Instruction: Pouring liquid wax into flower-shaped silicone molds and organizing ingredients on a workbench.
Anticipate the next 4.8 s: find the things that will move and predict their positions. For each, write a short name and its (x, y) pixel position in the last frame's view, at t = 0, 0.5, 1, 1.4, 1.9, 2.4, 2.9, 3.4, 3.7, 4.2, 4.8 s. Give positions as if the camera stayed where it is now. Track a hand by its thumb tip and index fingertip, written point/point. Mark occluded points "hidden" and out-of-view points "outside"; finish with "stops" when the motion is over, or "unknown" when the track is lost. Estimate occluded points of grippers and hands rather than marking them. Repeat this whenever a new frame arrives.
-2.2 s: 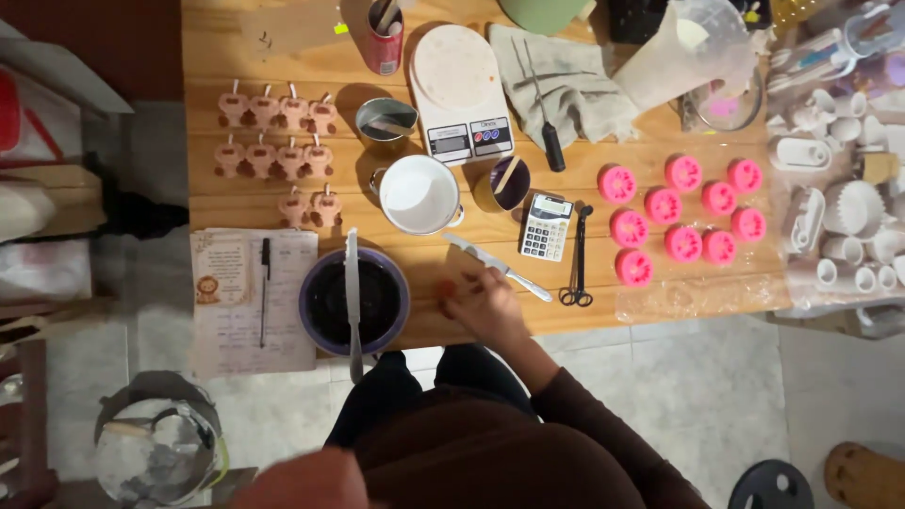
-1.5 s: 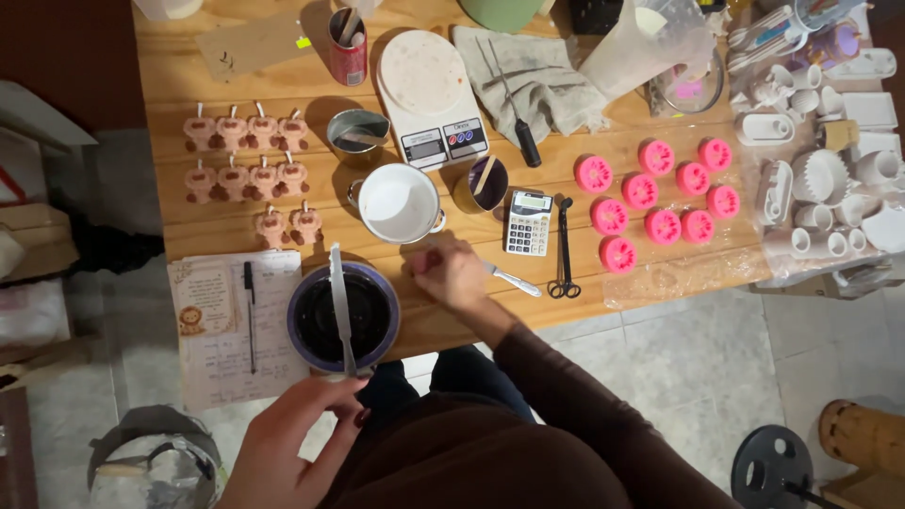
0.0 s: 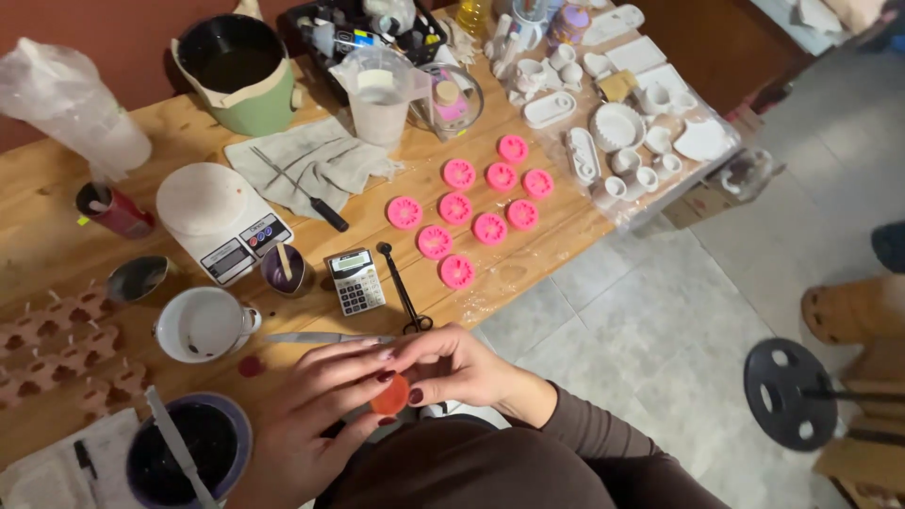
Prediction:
small jar of yellow pigment: hidden hidden hidden hidden hidden hidden hidden hidden hidden (231, 360) (158, 330)
orange jar lid: (389, 394) (378, 403) (344, 412) (351, 407) (361, 398) (348, 383) (350, 377) (352, 370) (334, 374) (50, 470) (147, 441)
left hand: (385, 416)/(385, 383) (376, 424)/(364, 373) (341, 443)/(336, 402) (348, 459)/(332, 404) (355, 427)/(351, 399) (355, 406)/(343, 382) (345, 398)/(337, 369) (339, 396)/(342, 362) (314, 393)/(310, 348) (21, 493)/(43, 444) (65, 476)/(85, 446)
right hand: (417, 398)/(395, 368) (418, 398)/(396, 378) (393, 394)/(365, 380) (381, 401)/(354, 371) (392, 390)/(372, 360) (377, 372)/(354, 357) (382, 372)/(369, 349) (381, 373)/(365, 351) (375, 381)/(363, 350) (263, 369)/(244, 337) (189, 338)/(176, 315)

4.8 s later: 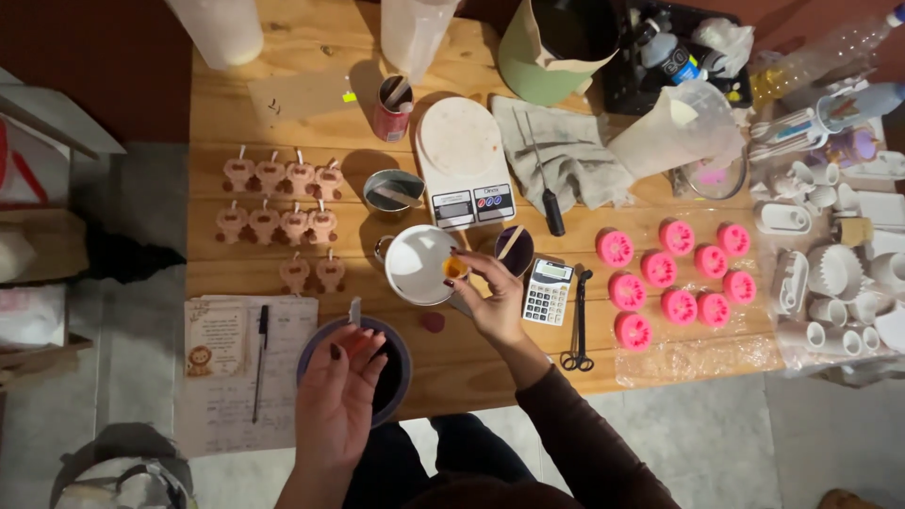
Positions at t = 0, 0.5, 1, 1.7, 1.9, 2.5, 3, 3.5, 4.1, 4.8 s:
small jar of yellow pigment: (454, 267) (529, 280) (512, 303) (504, 295) (504, 295) (504, 295) hidden hidden hidden hidden
orange jar lid: (436, 374) (445, 372) (495, 362) (483, 352) stops
metal table knife: (464, 308) (464, 308) (464, 308) (488, 331) (493, 330) (551, 354) (552, 331) (567, 331) (543, 326) (571, 327)
white enamel mug: (421, 264) (421, 264) (421, 264) (421, 264) (421, 264) (431, 273) (479, 282) (489, 290) (496, 289) (482, 274)
left hand: (335, 350)/(352, 331) (442, 388)/(438, 366) (499, 372)/(496, 352) (411, 340)/(415, 324) (361, 267)/(359, 259) (388, 253)/(384, 253) (416, 272)/(418, 263) (426, 274)/(431, 264) (433, 275)/(434, 265) (421, 287)/(422, 276)
right hand: (452, 281)/(459, 256) (522, 298)/(536, 276) (507, 317)/(520, 301) (524, 363)/(523, 351) (532, 365)/(530, 355) (591, 388)/(591, 376) (581, 376)/(570, 351) (598, 386)/(591, 356) (590, 385)/(587, 361) (620, 347)/(615, 339)

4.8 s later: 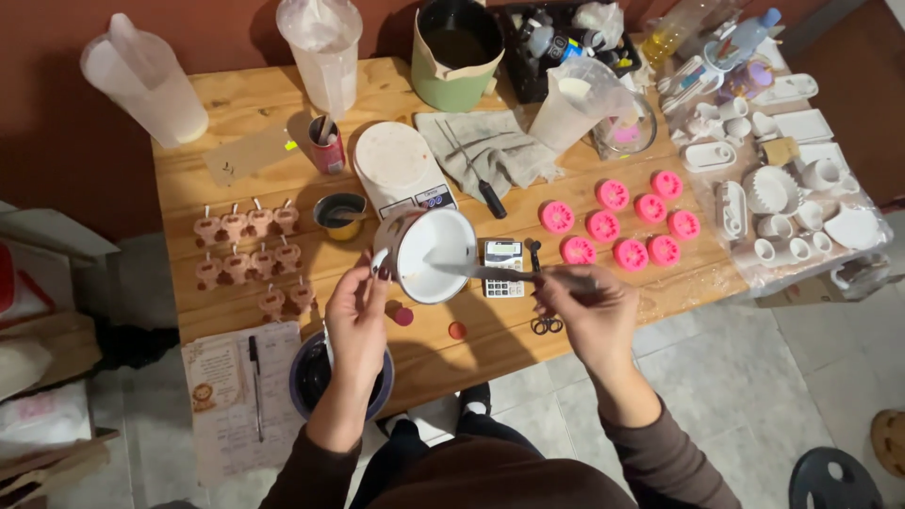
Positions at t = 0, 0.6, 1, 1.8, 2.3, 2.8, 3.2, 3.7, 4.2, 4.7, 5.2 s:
metal table knife: (509, 274) (523, 252) (518, 260) (515, 271) (494, 324) (496, 321) (484, 322) (468, 303) (461, 319) (475, 303) (465, 321)
white enamel mug: (430, 253) (448, 270) stops
left hand: (383, 279)/(382, 270) (396, 291)/(403, 285) (401, 293)/(408, 289) (403, 294)/(407, 287) (400, 296)/(405, 289) (403, 300)/(405, 290) (402, 300)/(405, 292) (416, 307)/(418, 299) (420, 312)/(417, 299) (420, 312)/(419, 300) (422, 314)/(421, 307)
right hand: (549, 278)/(545, 273) (561, 241)/(557, 241) (561, 248)/(560, 245) (556, 264)/(552, 259) (527, 326)/(528, 327) (527, 336)/(526, 339) (498, 357)/(501, 347) (485, 356)/(469, 336) (477, 348)/(469, 333) (478, 342)/(473, 329) (481, 352)/(474, 335)

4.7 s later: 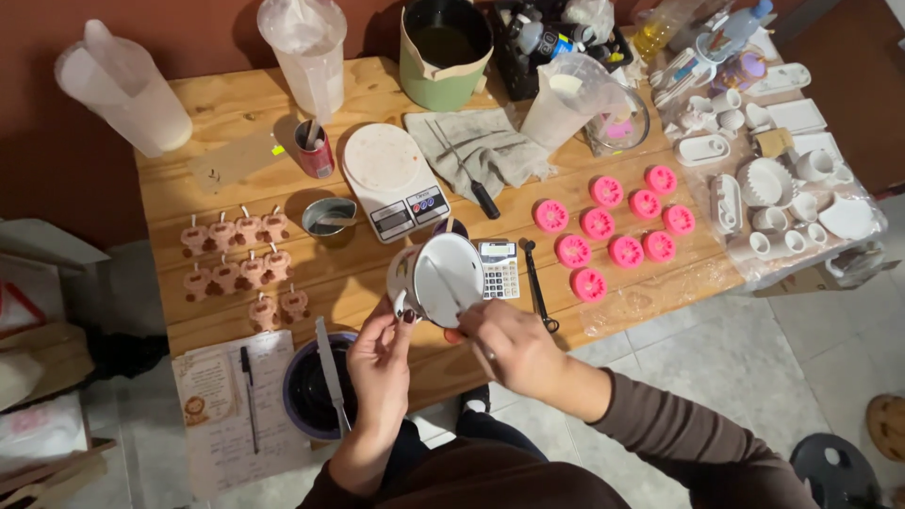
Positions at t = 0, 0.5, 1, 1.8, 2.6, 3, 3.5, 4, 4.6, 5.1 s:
metal table knife: (461, 311) (452, 329) (490, 262) (495, 267) (512, 267) (484, 269) (479, 280) (501, 63) (484, 24) (475, 29)
white enamel mug: (440, 280) (442, 279) (448, 289) (449, 292) (439, 282) (433, 278) (415, 261) (350, 70) outside outside
left hand: (408, 320)/(406, 308) (411, 322)/(409, 315) (414, 319)/(411, 312) (413, 316)/(412, 308) (396, 308)/(396, 299) (377, 287)/(382, 281) (351, 263)/(357, 257) (303, 93)/(304, 100) outside outside
right hand: (466, 350)/(460, 338) (469, 361)/(461, 344) (507, 274)/(508, 267) (513, 258)/(508, 257) (531, 272)/(517, 268) (517, 264)/(503, 262) (504, 276)/(494, 271) (554, 84)/(536, 73) (518, 30)/(506, 23) (507, 36)/(496, 28)

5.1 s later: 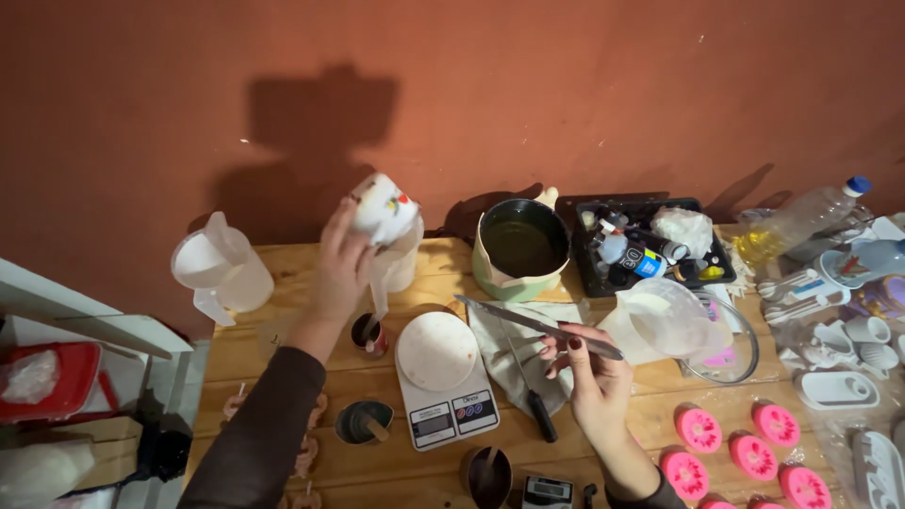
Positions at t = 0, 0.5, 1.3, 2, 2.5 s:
metal table knife: (539, 325) (546, 329) outside outside outside
white enamel mug: (382, 211) (303, 213) outside outside outside
left hand: (370, 247)/(366, 237) (266, 253)/(264, 250) outside outside outside
right hand: (575, 343)/(564, 328) (601, 354)/(589, 340) outside outside outside

